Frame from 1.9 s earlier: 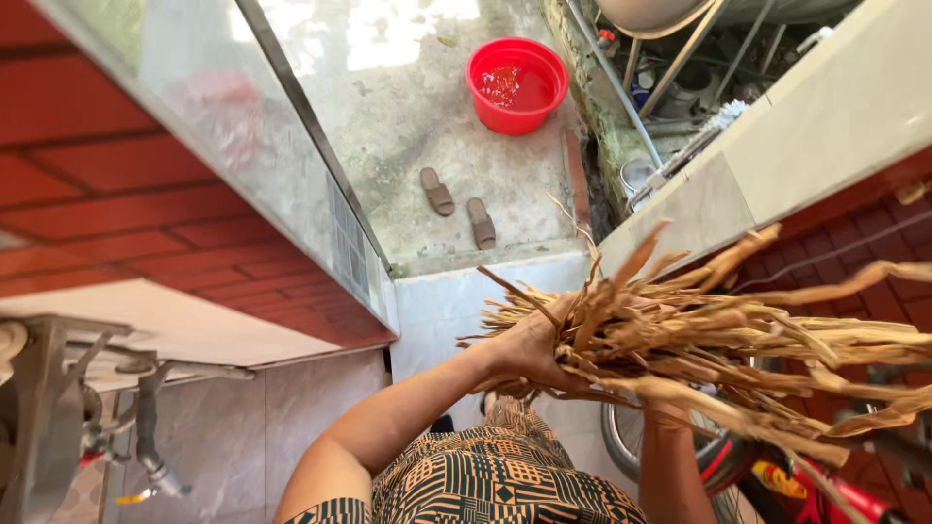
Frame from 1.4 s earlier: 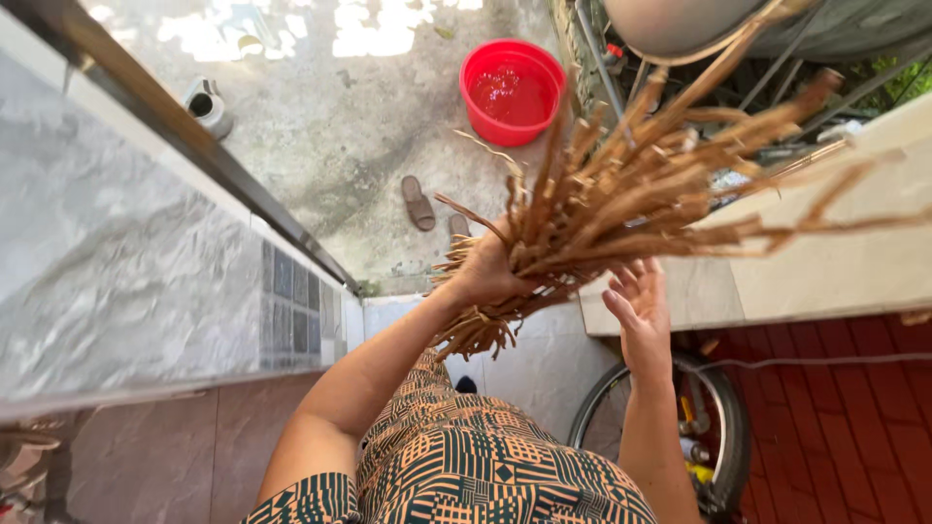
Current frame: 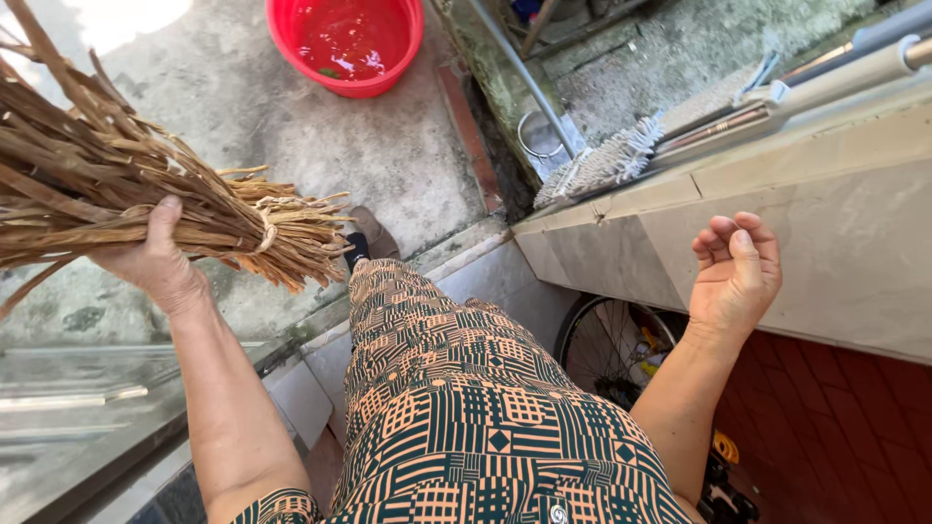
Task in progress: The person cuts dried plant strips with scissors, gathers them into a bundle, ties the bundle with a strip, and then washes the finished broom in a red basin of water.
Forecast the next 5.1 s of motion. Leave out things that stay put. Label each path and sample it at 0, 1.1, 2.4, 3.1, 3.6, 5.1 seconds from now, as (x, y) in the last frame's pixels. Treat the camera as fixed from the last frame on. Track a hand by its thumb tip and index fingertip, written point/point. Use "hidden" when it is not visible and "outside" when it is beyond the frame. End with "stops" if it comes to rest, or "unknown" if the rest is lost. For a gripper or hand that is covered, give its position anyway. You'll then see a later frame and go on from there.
tied bundle of dried plant strips: (167, 218) (189, 180) outside outside (8, 144) outside
tied bundle of dried plant strips: (167, 175) (203, 147) outside outside outside outside
left hand: (175, 207)/(80, 196) (182, 172)/(85, 148) outside outside (54, 165)/(6, 143) (338, 26)/outside
right hand: (738, 233)/(742, 220) (679, 208)/(680, 195) outside outside (90, 48)/outside (347, 22)/(353, 25)

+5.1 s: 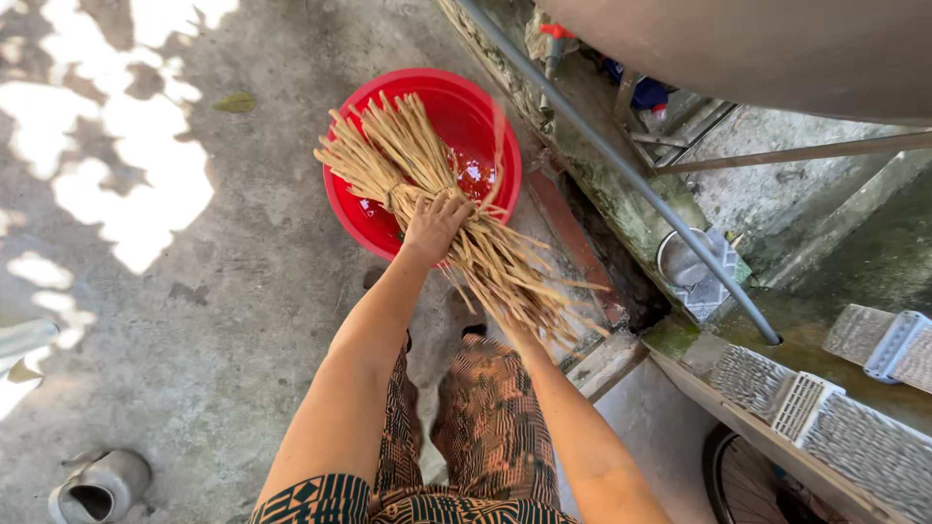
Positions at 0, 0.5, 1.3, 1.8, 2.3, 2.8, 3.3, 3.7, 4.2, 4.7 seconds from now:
tied bundle of dried plant strips: (419, 211) (422, 212) (408, 198) (411, 207) (421, 215) (424, 219) (404, 206) (405, 197) (404, 203) (403, 213)
tied bundle of dried plant strips: (444, 182) (458, 195) (437, 166) (442, 175) (452, 181) (452, 181) (438, 162) (439, 156) (438, 164) (435, 176)
left hand: (449, 241)/(473, 201) (443, 251)/(456, 207) (456, 235)/(449, 224) (445, 201)/(447, 162) (459, 248)/(478, 196) (496, 224)/(489, 192) (451, 231)/(449, 202) (428, 227)/(434, 191) (425, 221)/(429, 196) (428, 187)/(430, 146)
right hand: (481, 270)/(477, 251) (473, 240)/(468, 220) (435, 184)/(448, 172) (449, 182)/(453, 165) (527, 175)/(527, 157) (541, 175)/(539, 164) (440, 184)/(468, 152) (438, 174)/(460, 148) (462, 188)/(459, 157) (443, 213)/(453, 174)

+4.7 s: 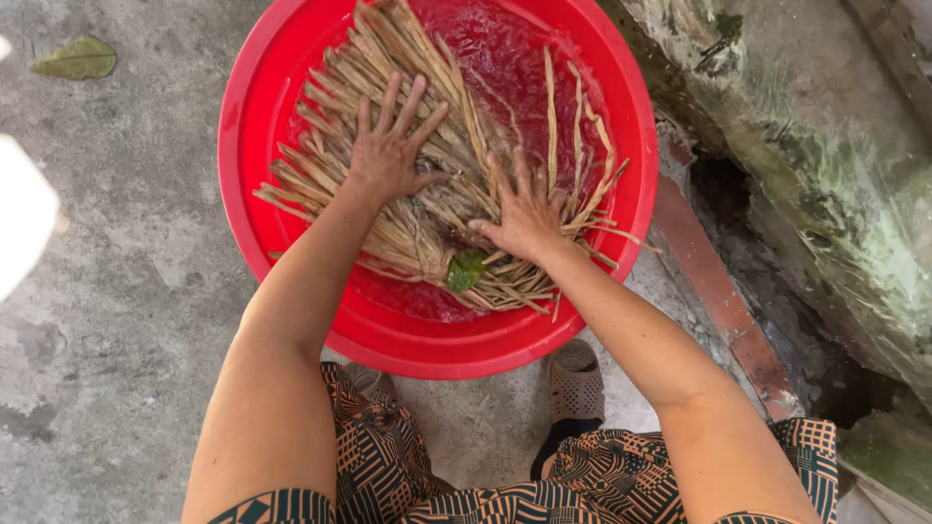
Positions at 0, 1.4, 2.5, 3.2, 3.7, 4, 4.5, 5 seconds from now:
tied bundle of dried plant strips: (400, 233) (411, 198) (403, 218) (399, 221) (394, 218) (393, 226) (399, 238) (442, 198)
tied bundle of dried plant strips: (459, 160) (480, 159) (503, 165) (480, 169) (472, 156) (479, 172) (493, 176) (535, 180)
small green leaf: (466, 271) (466, 271) (710, 196) (746, 245) stops
left hand: (445, 182)/(446, 105) (416, 219)/(462, 169) (480, 196)/(486, 148) (430, 254)/(435, 164) (427, 228)/(432, 157) (388, 277)/(415, 211) (376, 252)/(409, 205) (403, 206)/(456, 117)
right hand: (474, 229)/(491, 157) (487, 199)/(509, 144) (695, 227)/(744, 154) (523, 291)/(503, 199) (525, 274)/(523, 225) (512, 284)/(505, 201) (510, 237)/(527, 202) (575, 207)/(586, 180)

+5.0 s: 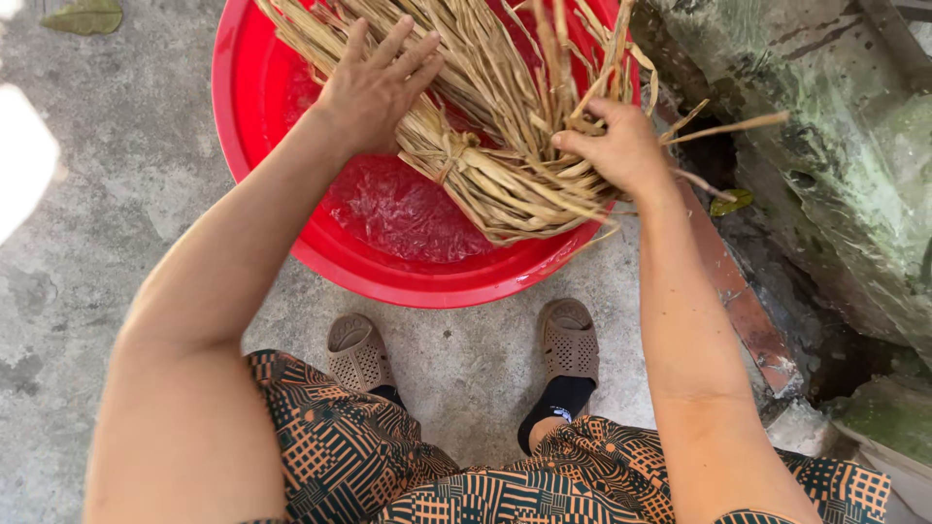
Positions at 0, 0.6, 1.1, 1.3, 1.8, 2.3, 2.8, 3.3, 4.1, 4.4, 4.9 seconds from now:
tied bundle of dried plant strips: (430, 138) (422, 138) (432, 149) (424, 158) (435, 138) (275, 9) (268, 29) (316, 79) (399, 125) (401, 133) (389, 117)
tied bundle of dried plant strips: (517, 109) (480, 98) (486, 106) (480, 96) (465, 71) (418, 2) (519, 23) (469, 45) (444, 107) (440, 124) (438, 98)
left hand: (392, 151)/(442, 57) (414, 154)/(435, 116) (417, 157)/(424, 128) (410, 167)/(409, 137) (414, 167)/(405, 113) (286, 69)/(266, 17) (279, 37)/outside (342, 97)/(288, 70) (423, 151)/(394, 145) (420, 141)/(400, 135) (391, 113)/(398, 117)
right hand: (557, 142)/(568, 119) (496, 159)/(506, 126) (494, 166)/(504, 143) (505, 146)/(508, 105) (786, 27)/outside (513, 78)/outside (508, 6)/outside (443, 76)/outside (413, 153)/(420, 85) (441, 167)/(473, 102) (465, 160)/(487, 101)

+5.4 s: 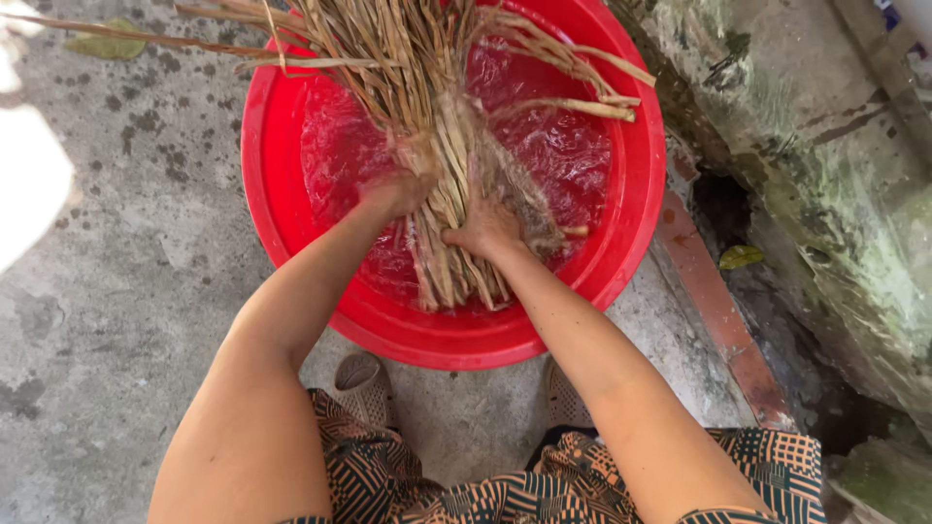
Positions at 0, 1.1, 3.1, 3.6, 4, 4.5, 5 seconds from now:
tied bundle of dried plant strips: (422, 160) (428, 173) (28, 259) (203, 157) stops
tied bundle of dried plant strips: (473, 153) (469, 162) (15, 266) (237, 253) stops
left hand: (433, 167)/(411, 166) (465, 142)/(451, 115) outside (271, 213)/(222, 162) (258, 106)/(268, 91) (392, 138)/(391, 144) (478, 177)/(473, 166)
right hand: (437, 239)/(478, 157) (470, 243)/(479, 215) (449, 213)/(440, 191) (485, 189)/(490, 169) (471, 125)/(447, 122) (508, 158)/(508, 154) (460, 137)/(478, 120)

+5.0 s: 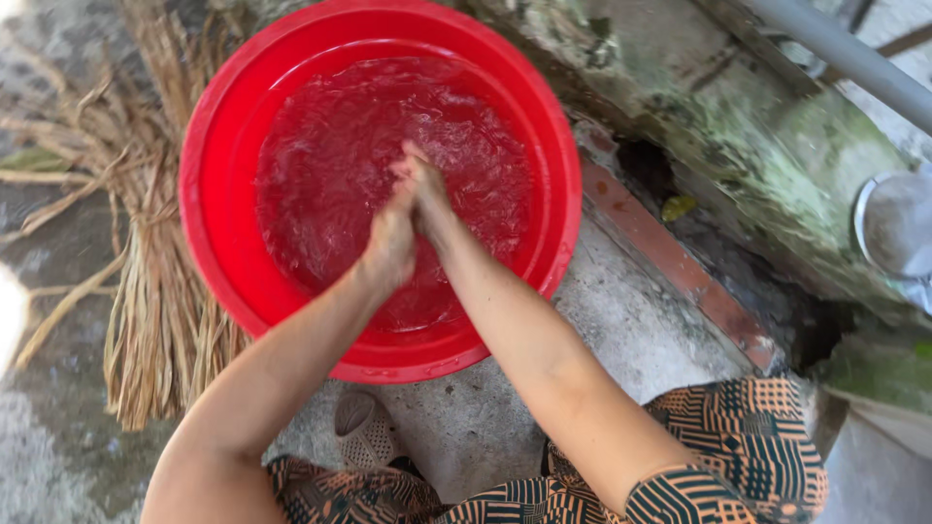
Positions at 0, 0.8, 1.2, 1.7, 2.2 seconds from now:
left hand: (414, 193)/(408, 186) (407, 187)/(416, 201) (377, 166)/(354, 152) (447, 318)/(390, 185) unknown
right hand: (386, 162)/(401, 144) (392, 170)/(386, 191) (406, 198)/(419, 139) (613, 250)/(667, 128) unknown

